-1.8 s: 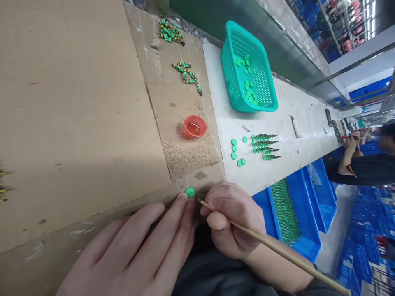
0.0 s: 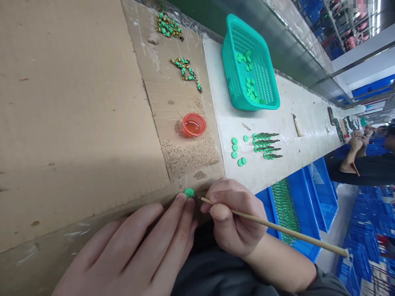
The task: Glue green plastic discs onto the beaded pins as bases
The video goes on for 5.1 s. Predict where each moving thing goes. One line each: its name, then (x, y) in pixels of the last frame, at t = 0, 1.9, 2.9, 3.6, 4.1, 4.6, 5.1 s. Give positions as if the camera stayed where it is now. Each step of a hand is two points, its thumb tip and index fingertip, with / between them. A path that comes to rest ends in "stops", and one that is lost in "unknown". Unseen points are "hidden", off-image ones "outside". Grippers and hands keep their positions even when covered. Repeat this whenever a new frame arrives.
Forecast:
wooden glue applicator stick: (272, 225) (255, 214) (251, 223) outside (219, 196) (237, 191) (262, 168)
green and gold beaded pin: hidden hidden hidden hidden (127, 246) (181, 222) (194, 196)
right hand: (214, 215)/(206, 212) (240, 211)/(241, 217) (237, 221)/(231, 225) unknown

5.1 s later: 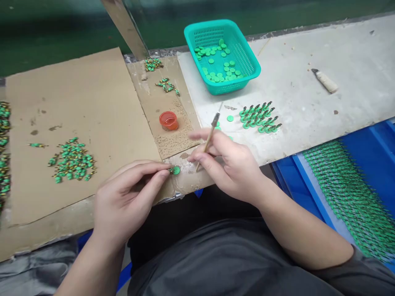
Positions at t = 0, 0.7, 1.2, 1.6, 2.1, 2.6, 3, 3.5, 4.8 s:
wooden glue applicator stick: (209, 138) (216, 138) (207, 143) (192, 127) (176, 127) (166, 143) (189, 137) (185, 147) (211, 150)
green plastic disc: (176, 170) (176, 170) (176, 170) (176, 170) (176, 170) (176, 170) (176, 170) hidden (153, 209)
green and gold beaded pin: (171, 170) (174, 171) (175, 171) (175, 171) hidden hidden hidden hidden (136, 206)
left hand: (164, 173)/(169, 171) (170, 173)/(174, 172) (170, 172)/(173, 170) (171, 172)/(173, 170) (171, 171)/(172, 169) (170, 172)/(172, 171) (173, 172)/(175, 172) (171, 173)/(173, 172) (137, 198)/(141, 197)
right hand: (194, 156)/(188, 148) (197, 154)/(200, 162) (193, 163)/(195, 170) (177, 160)/(186, 167) (168, 161)/(178, 169) (169, 170)/(173, 178) (173, 163)/(177, 172) (172, 168)/(173, 179) (187, 164)/(195, 171)

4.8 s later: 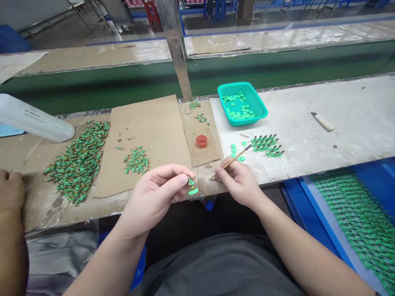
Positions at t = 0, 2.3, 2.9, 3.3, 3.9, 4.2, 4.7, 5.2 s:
wooden glue applicator stick: (231, 161) (276, 210) (239, 155) (237, 127) (212, 127) (211, 127) (219, 139) (225, 152)
green plastic disc: (242, 158) (242, 158) (196, 178) (198, 176) (202, 175) stops
left hand: (195, 177)/(192, 180) (195, 175)/(193, 175) (194, 179)/(195, 175) (197, 183)/(198, 179) (194, 191)/(202, 188) (195, 193)/(202, 188) (196, 189)/(201, 185) (198, 190)/(201, 184)
right hand: (215, 168)/(219, 175) (271, 207)/(242, 182) (238, 150)/(222, 157) (221, 130)/(218, 136) (198, 129)/(204, 141) (199, 128)/(204, 140) (205, 141)/(207, 149) (209, 153)/(208, 151)

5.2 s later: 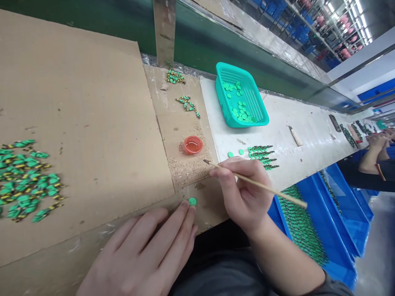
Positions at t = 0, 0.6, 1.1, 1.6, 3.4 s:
wooden glue applicator stick: (254, 183) (262, 234) (255, 233) (250, 229) (242, 163)
left hand: (188, 232)/(192, 219) (182, 243)/(195, 225) (190, 245)/(195, 223) (188, 248)/(195, 225) unknown
right hand: (217, 174)/(220, 174) (202, 216)/(210, 217) (201, 222)/(206, 219) (200, 218)/(204, 217) (195, 155)/(205, 173)

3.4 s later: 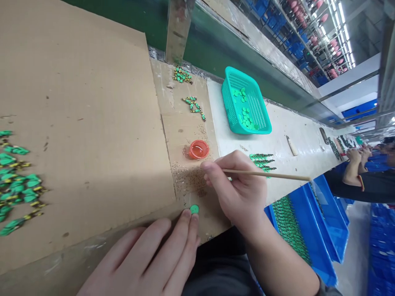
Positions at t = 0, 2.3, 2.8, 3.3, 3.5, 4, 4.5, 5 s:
wooden glue applicator stick: (254, 173) (265, 242) (260, 231) (261, 225) (292, 246) (232, 254) (237, 248) outside
green plastic disc: (194, 210) (194, 210) (194, 210) (194, 210) (194, 210) (194, 245) hidden hidden
right hand: (205, 161)/(214, 181) (213, 218)/(213, 230) (205, 216)/(211, 225) (210, 219)/(215, 214) (232, 209)/(221, 205) (205, 224)/(199, 233) (208, 230)/(207, 235) (230, 293)/outside

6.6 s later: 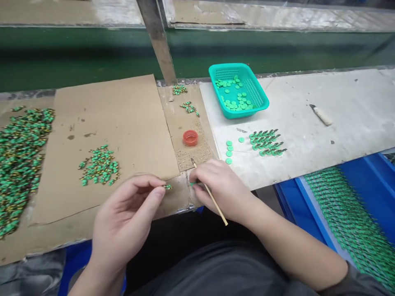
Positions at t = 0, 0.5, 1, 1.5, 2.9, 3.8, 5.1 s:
wooden glue applicator stick: (209, 192) (225, 165) (227, 154) (229, 160) (185, 165) (208, 165) (222, 162)
green and gold beaded pin: (167, 187) (191, 180) (195, 180) (196, 180) hidden hidden (194, 186)
left hand: (161, 187)/(161, 188) (184, 182)/(185, 182) (187, 181)/(186, 181) (188, 183)/(190, 182) (188, 184)/(191, 184) (189, 183)/(190, 182) (191, 188)/(192, 185)
right hand: (195, 185)/(192, 189) (224, 172)/(209, 167) (225, 168)/(231, 160) (226, 174)/(224, 170) (194, 178)/(186, 180) (198, 180)/(193, 187) unknown

